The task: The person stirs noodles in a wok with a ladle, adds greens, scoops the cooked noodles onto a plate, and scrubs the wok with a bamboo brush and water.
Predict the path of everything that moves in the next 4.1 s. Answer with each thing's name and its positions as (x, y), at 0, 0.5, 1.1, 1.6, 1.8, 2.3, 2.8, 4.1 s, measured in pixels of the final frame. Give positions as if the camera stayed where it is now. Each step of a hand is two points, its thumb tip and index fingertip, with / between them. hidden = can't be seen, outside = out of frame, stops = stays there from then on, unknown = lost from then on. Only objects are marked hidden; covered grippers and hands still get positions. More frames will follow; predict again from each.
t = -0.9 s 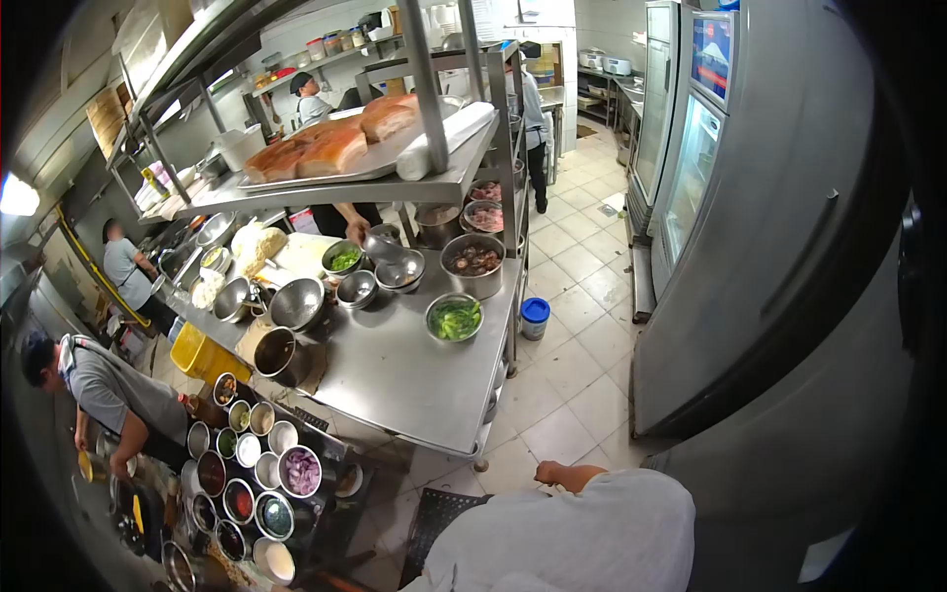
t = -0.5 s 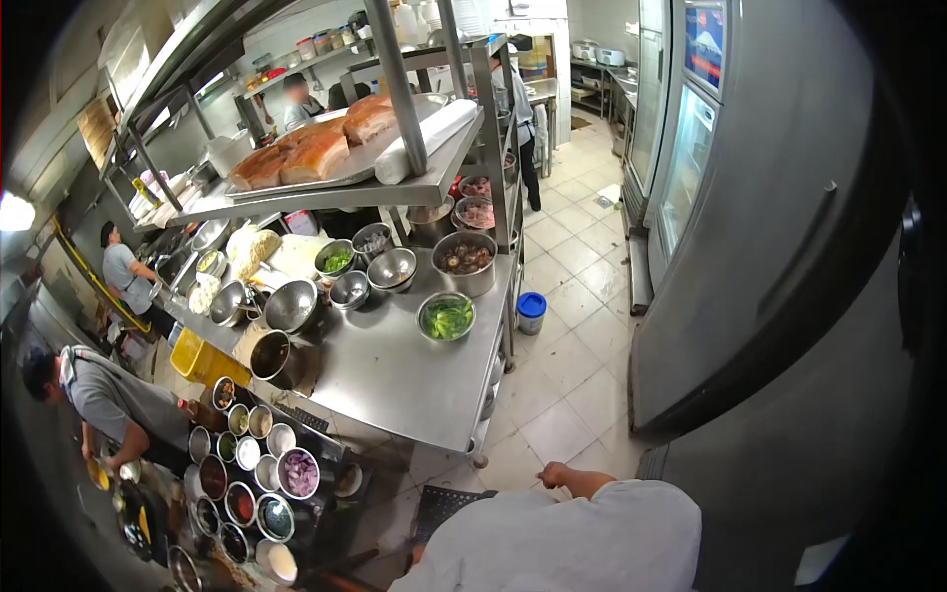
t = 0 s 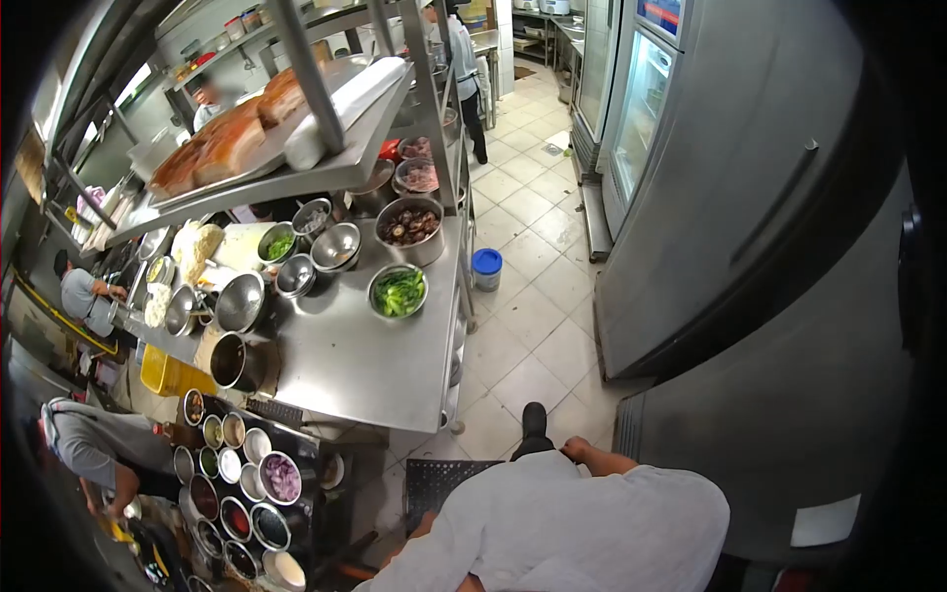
left hand: (445, 503)/(445, 507) (491, 401)/(489, 406) (499, 321)/(498, 329) (489, 263)/(489, 270) (502, 251)/(498, 255) (518, 202)/(516, 208) (520, 197)/(518, 205) (571, 357)/(582, 359)
right hand: (557, 453)/(562, 454) (602, 370)/(599, 374) (602, 320)/(603, 326) (580, 256)/(580, 260) (584, 245)/(584, 247) (598, 176)/(599, 181) (625, 168)/(625, 174) (529, 258)/(527, 258)

